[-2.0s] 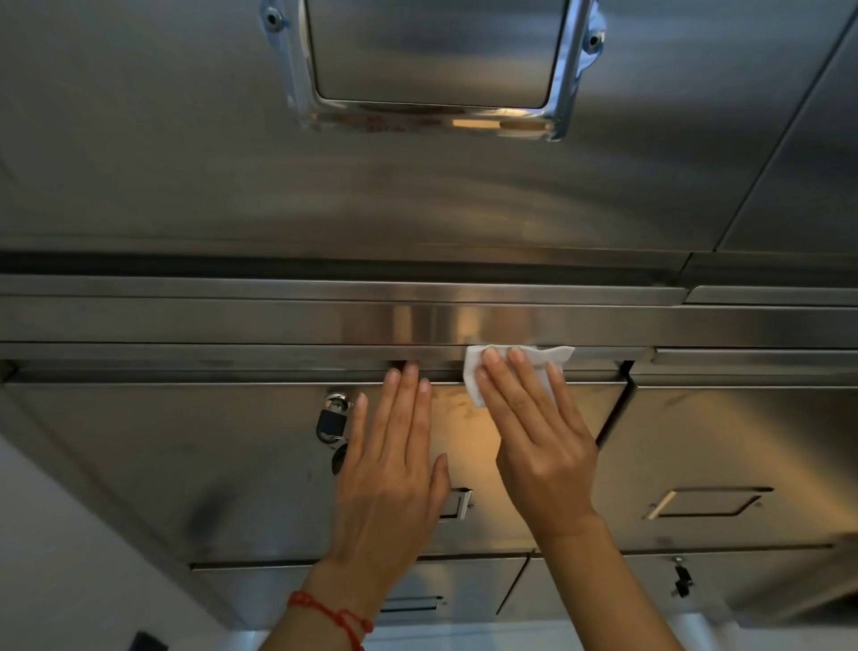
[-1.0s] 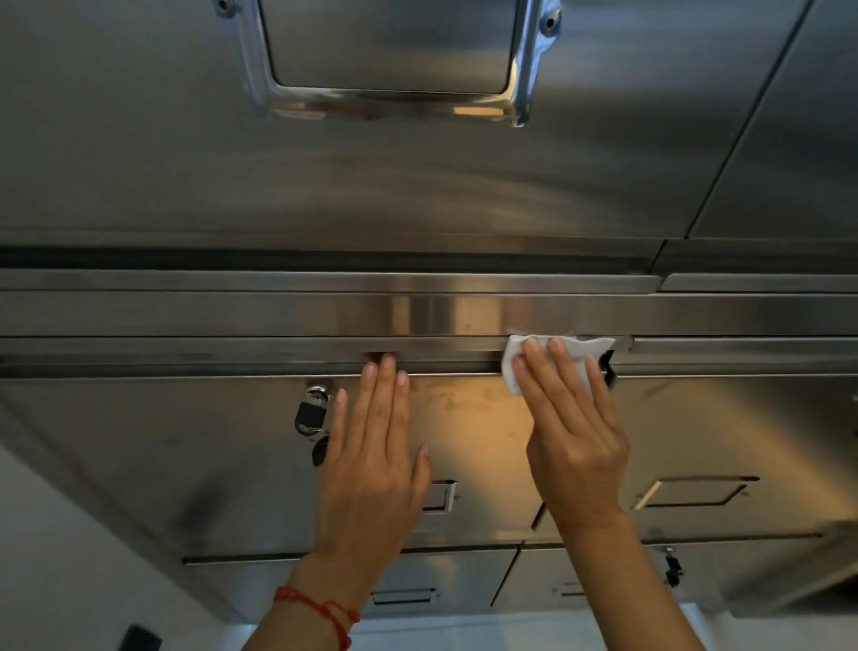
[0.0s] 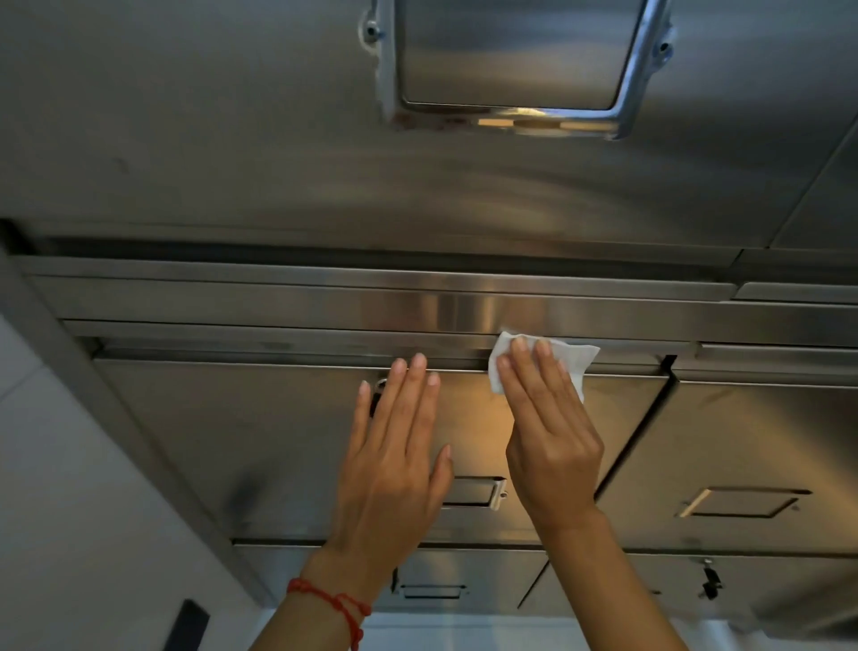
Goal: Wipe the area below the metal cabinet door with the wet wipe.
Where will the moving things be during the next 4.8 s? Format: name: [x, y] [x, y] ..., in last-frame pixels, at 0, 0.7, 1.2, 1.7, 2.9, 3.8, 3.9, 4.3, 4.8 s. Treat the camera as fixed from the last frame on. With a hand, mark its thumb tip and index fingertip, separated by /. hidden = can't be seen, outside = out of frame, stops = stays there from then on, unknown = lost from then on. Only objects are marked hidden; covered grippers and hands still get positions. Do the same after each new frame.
white wet wipe: [540, 364] [432, 359] [438, 359] [408, 357] [431, 357] [294, 351] [280, 351] [277, 352] [308, 351]
left hand: [443, 431]/[426, 368] [356, 422]/[337, 365] [350, 425]/[330, 366] [347, 421]/[331, 366] [348, 425]/[332, 364] [247, 422]/[218, 364] [245, 422]/[219, 364] [237, 420]/[218, 365] [236, 417]/[220, 363]
right hand: [538, 382]/[512, 350] [419, 377]/[399, 344] [435, 377]/[410, 342] [399, 379]/[375, 340] [418, 379]/[397, 343] [289, 372]/[255, 338] [273, 370]/[244, 337] [275, 371]/[245, 337] [310, 377]/[269, 334]

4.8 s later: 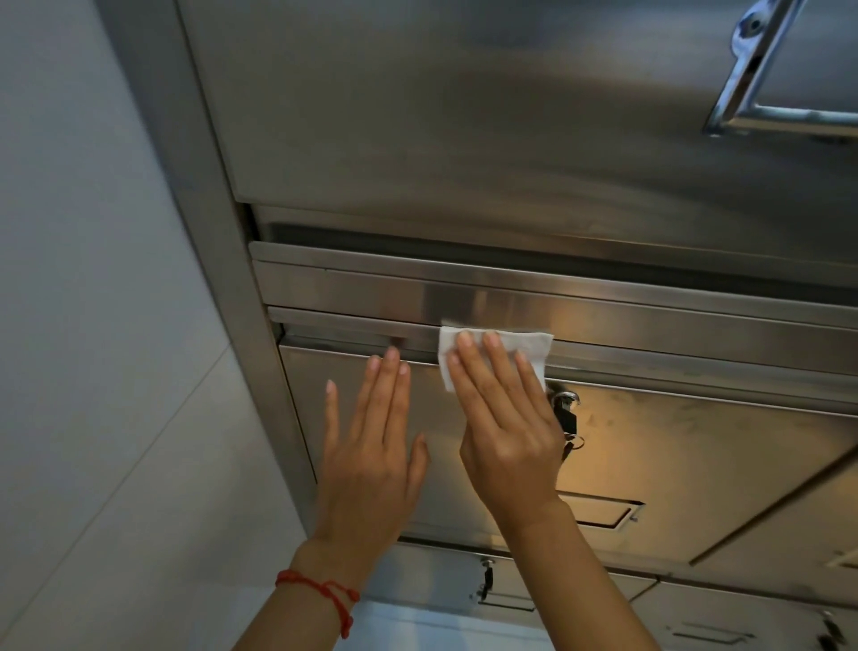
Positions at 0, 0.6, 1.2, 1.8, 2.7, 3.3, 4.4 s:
white wet wipe: [495, 357] [504, 361] [524, 364] [581, 371] [519, 364] [412, 348] [484, 380]
left hand: [417, 418]/[395, 361] [417, 421]/[395, 362] [412, 424]/[396, 361] [410, 423]/[395, 362] [411, 428]/[394, 361] [375, 420]/[350, 358] [394, 424]/[375, 366]
right hand: [487, 383]/[464, 337] [507, 390]/[480, 342] [513, 394]/[493, 343] [565, 393]/[555, 354] [504, 390]/[487, 346] [393, 370]/[377, 331] [502, 401]/[461, 362]

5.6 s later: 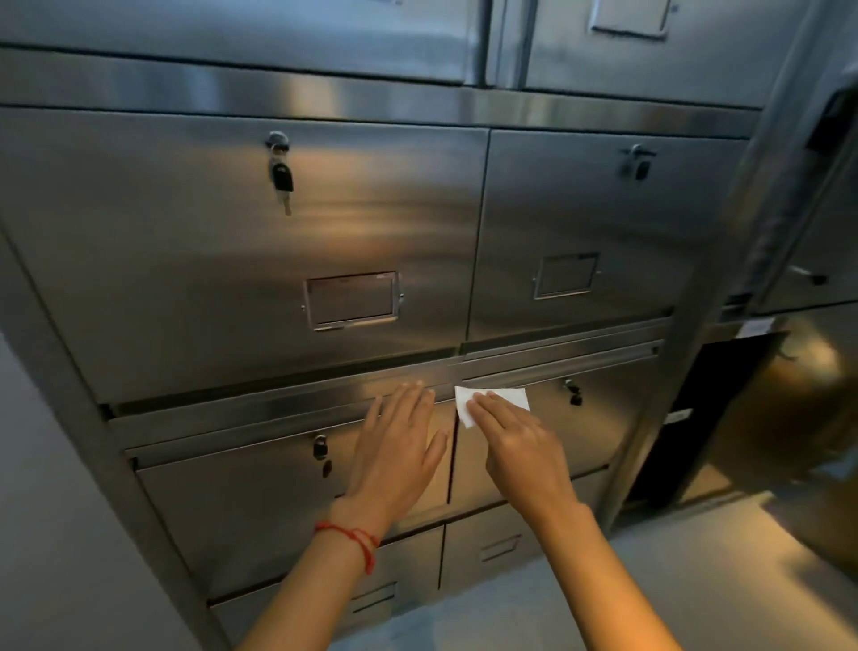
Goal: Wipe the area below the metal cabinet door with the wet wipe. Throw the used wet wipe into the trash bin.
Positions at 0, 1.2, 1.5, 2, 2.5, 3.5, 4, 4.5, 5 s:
white wet wipe: [491, 405] outside outside outside outside hidden hidden hidden hidden
left hand: [451, 417]/[436, 372] outside outside outside outside unknown
right hand: [500, 454]/[473, 412] outside outside outside outside unknown

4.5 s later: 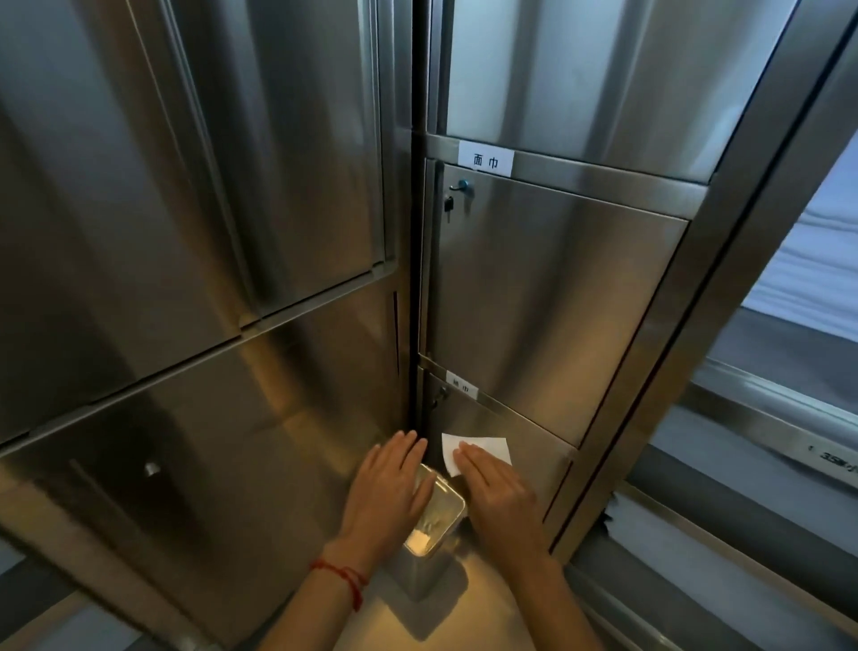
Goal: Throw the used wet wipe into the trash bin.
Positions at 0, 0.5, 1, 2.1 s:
white wet wipe: [476, 454] [445, 416] [433, 432] [427, 475]
left hand: [433, 458]/[424, 460] [411, 400]/[409, 416] [408, 424]/[407, 427] [411, 462]/[407, 458]
right hand: [447, 522]/[456, 464] [419, 461]/[428, 419] [420, 446]/[419, 430] [414, 503]/[418, 466]

